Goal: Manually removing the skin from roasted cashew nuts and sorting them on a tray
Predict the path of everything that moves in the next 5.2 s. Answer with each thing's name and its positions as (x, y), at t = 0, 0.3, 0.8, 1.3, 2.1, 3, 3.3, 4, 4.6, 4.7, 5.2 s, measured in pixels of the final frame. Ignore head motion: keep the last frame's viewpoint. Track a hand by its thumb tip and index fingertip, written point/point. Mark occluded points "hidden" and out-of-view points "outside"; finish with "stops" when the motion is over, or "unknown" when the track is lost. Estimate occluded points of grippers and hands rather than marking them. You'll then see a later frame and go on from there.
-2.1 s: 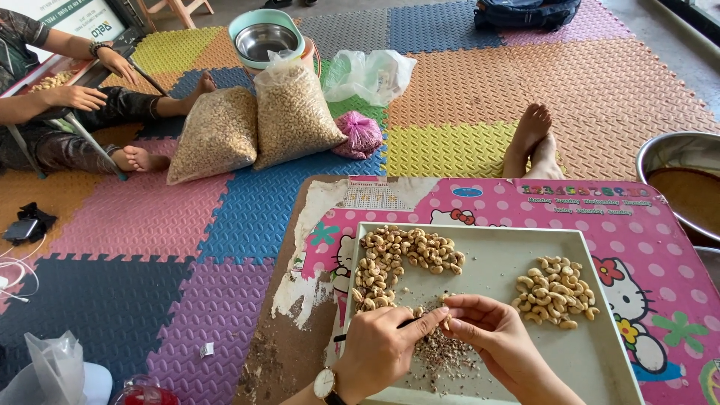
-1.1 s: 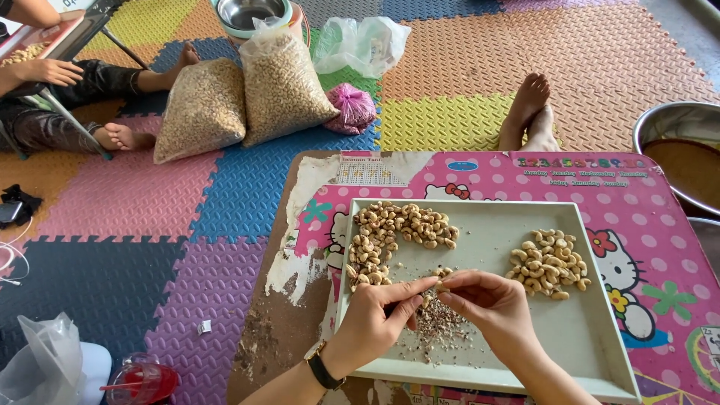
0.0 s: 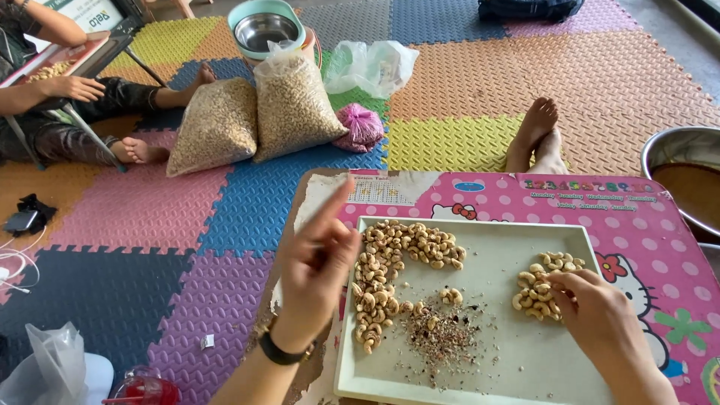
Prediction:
small black-handled knife: (319, 256) (375, 264) (392, 286) (411, 311) (410, 329) (413, 323) (412, 326) (413, 323) (420, 322) (420, 321) (415, 324)
cashew nut: hidden hidden (423, 263) (455, 318) (452, 317) (451, 320) stops
left hand: (361, 239)/(344, 188) (399, 278)/(388, 252) (395, 278)/(412, 286) (420, 318)/(440, 293) (428, 331)/(456, 294) (426, 327)/(453, 300) (427, 331)/(458, 299) (422, 331)/(455, 301) (427, 326)/(455, 301) (427, 323)/(454, 301) (423, 330)/(454, 304)
right hand: (555, 294)/(550, 278) (444, 291)/(434, 277) (422, 268)/(421, 270) (462, 316)/(458, 317) (462, 311)/(448, 309) (458, 312)/(447, 313) stops

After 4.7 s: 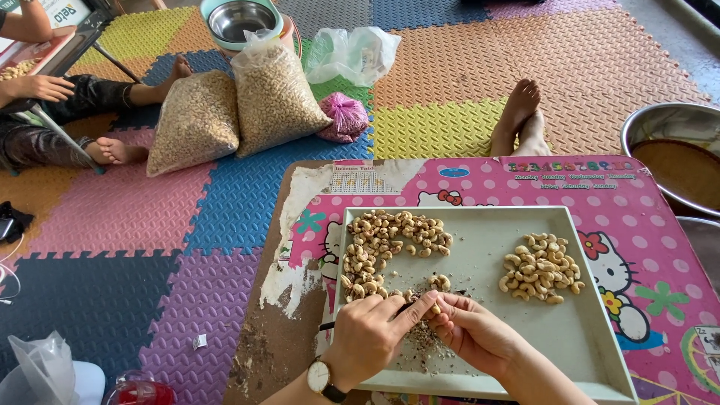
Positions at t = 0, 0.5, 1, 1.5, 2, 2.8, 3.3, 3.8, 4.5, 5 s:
small black-handled knife: (401, 309) (396, 313) (385, 322) (394, 318) (405, 315) (410, 311) (395, 310) (403, 313) (392, 308) (391, 312)
left hand: (407, 310)/(433, 287) (404, 318)/(433, 290) (406, 317)/(426, 287) (412, 318)/(428, 281) (413, 317)/(429, 280) (407, 318)/(427, 275) (401, 311)/(424, 276) (412, 316)/(427, 273) (405, 311)/(432, 282) (415, 310)/(406, 312)
right hand: (441, 301)/(428, 300) (441, 303)/(429, 300) (445, 297)/(434, 289) (438, 314)/(438, 286) (439, 313)/(435, 295) (437, 313)/(432, 293) (438, 315)/(433, 291) (438, 313)/(432, 292) stops

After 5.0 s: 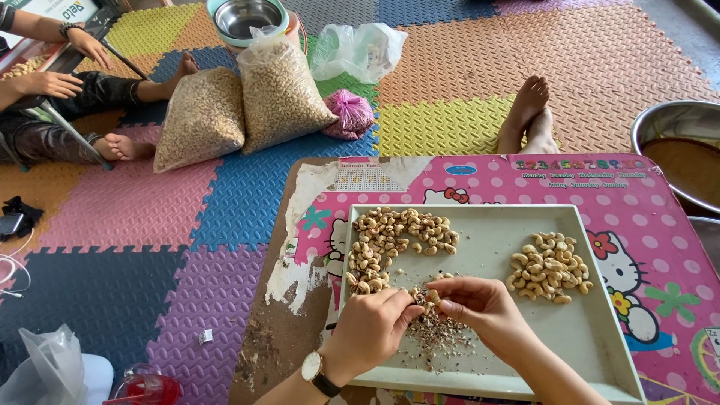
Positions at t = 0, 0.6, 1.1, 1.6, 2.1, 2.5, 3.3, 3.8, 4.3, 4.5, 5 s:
left hand: (418, 308)/(409, 309) (413, 307)/(402, 311) (419, 308)/(406, 314) (417, 305)/(406, 309) (418, 308)/(408, 315) (420, 309)/(413, 330) (419, 309)/(408, 323) (414, 308)/(404, 312) (416, 306)/(402, 310) (416, 305)/(402, 306) (417, 319)/(404, 336)
right hand: (441, 308)/(431, 287) (439, 311)/(430, 290) (440, 310)/(430, 292) (440, 310)/(427, 296) (439, 312)/(427, 296) (437, 313)/(430, 294) (439, 309)/(430, 291) (439, 309)/(429, 284) (435, 312)/(427, 290) (435, 312)/(427, 290) (435, 322)/(427, 303)

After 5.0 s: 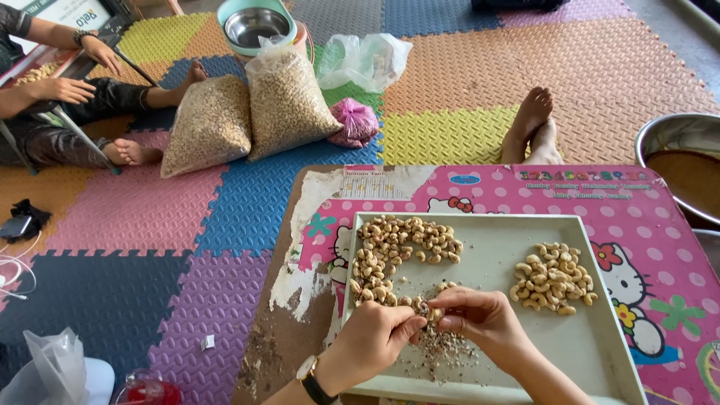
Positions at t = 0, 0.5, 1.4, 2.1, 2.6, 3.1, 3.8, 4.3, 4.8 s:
cashew nut: (436, 315) (436, 309) (437, 309) (434, 314) (436, 307) (436, 298) (436, 301) stops
left hand: (422, 324)/(409, 341) (422, 314)/(409, 308) (424, 314)/(409, 316) (424, 324)/(407, 335) (430, 324)/(410, 331) (418, 318)/(433, 286) (414, 317)/(431, 287) (416, 316)/(433, 288) (418, 317)/(436, 294)
right hand: (440, 328)/(432, 308) (445, 313)/(433, 300) (447, 312)/(434, 303) (444, 312)/(432, 303) (446, 306)/(436, 296) (444, 308)/(437, 288) (442, 312)/(438, 304) (441, 313)/(442, 310) (439, 317)/(444, 316)

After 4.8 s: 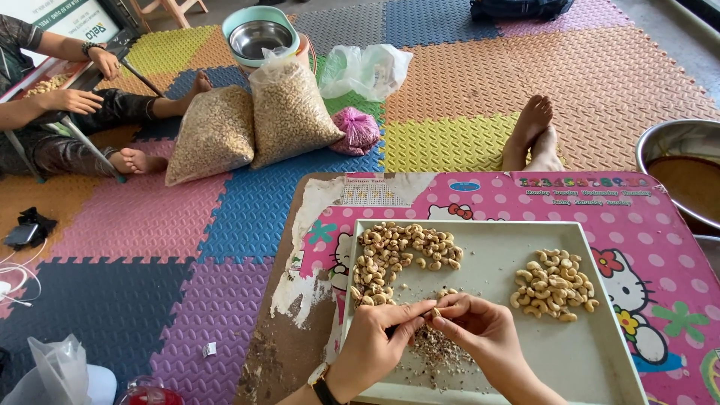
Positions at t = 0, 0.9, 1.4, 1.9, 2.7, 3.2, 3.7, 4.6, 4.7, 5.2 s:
left hand: (418, 325)/(435, 302) (414, 327)/(434, 300) (416, 328)/(434, 301) (412, 327)/(436, 298) (420, 330)/(440, 307) (420, 332)/(445, 309) stops
right hand: (440, 325)/(444, 324) (443, 325)/(447, 318) (441, 326)/(449, 323) (442, 323)/(449, 324) (455, 307)/(443, 300) (453, 311)/(444, 301) (453, 309)/(443, 301) (452, 314)/(443, 309) stops

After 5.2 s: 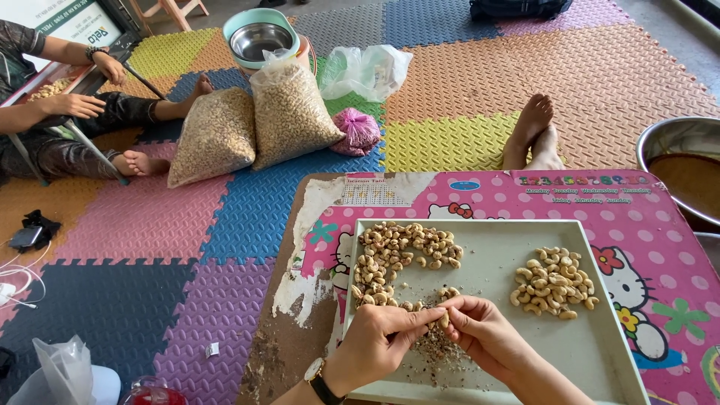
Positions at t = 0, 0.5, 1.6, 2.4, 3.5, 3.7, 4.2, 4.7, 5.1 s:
left hand: (418, 333)/(443, 311) (414, 333)/(443, 313) (413, 321)/(430, 298) (421, 328)/(422, 333) (417, 324)/(429, 310) (422, 331)/(440, 305) stops

